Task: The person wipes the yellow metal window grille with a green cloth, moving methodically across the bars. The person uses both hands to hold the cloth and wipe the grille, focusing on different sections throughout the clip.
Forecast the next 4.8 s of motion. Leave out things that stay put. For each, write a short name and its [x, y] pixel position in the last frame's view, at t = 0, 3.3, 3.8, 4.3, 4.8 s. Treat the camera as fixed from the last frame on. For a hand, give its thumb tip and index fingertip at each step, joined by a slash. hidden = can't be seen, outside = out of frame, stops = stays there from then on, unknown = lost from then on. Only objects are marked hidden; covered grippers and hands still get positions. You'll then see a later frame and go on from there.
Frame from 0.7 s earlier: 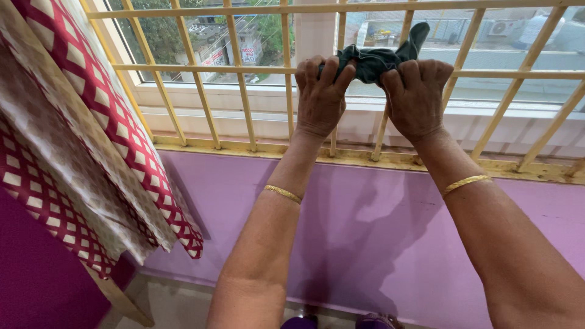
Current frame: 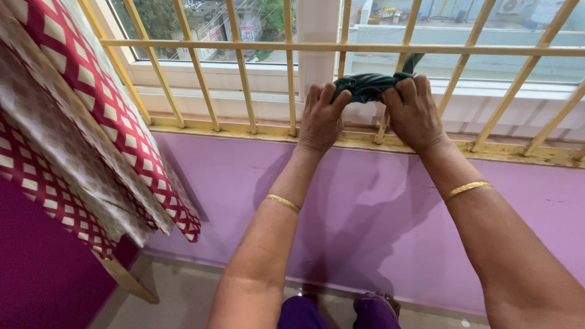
dark green cloth: [367, 86] outside outside outside outside
left hand: [337, 106]/[347, 97] outside outside outside [413, 8]/outside
right hand: [383, 100]/[387, 99] outside outside outside [463, 34]/[460, 17]

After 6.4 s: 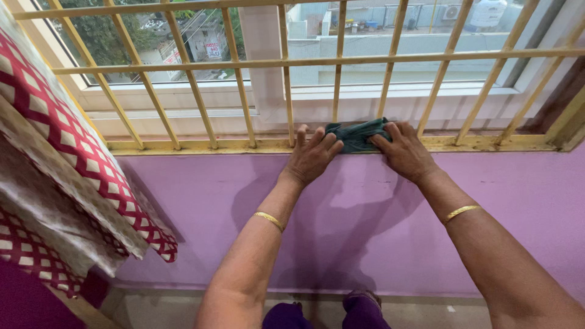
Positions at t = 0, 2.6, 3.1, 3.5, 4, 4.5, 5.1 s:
dark green cloth: [357, 135] outside outside outside [430, 0] [413, 44] [413, 58]
right hand: [383, 149]/[372, 138] outside unknown

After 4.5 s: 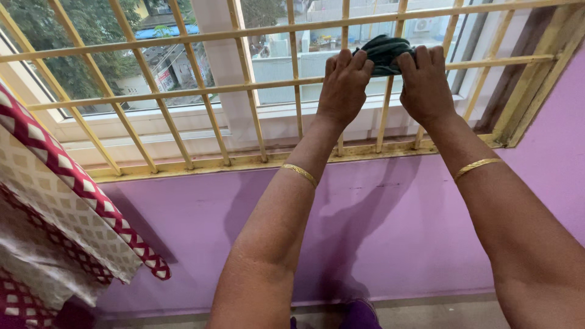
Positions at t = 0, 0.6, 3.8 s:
dark green cloth: [386, 54] [387, 68] outside
left hand: [358, 76]/[369, 69] [356, 86]/[369, 80] [425, 1]/outside
right hand: [411, 73]/[400, 66] [407, 86]/[401, 80] outside

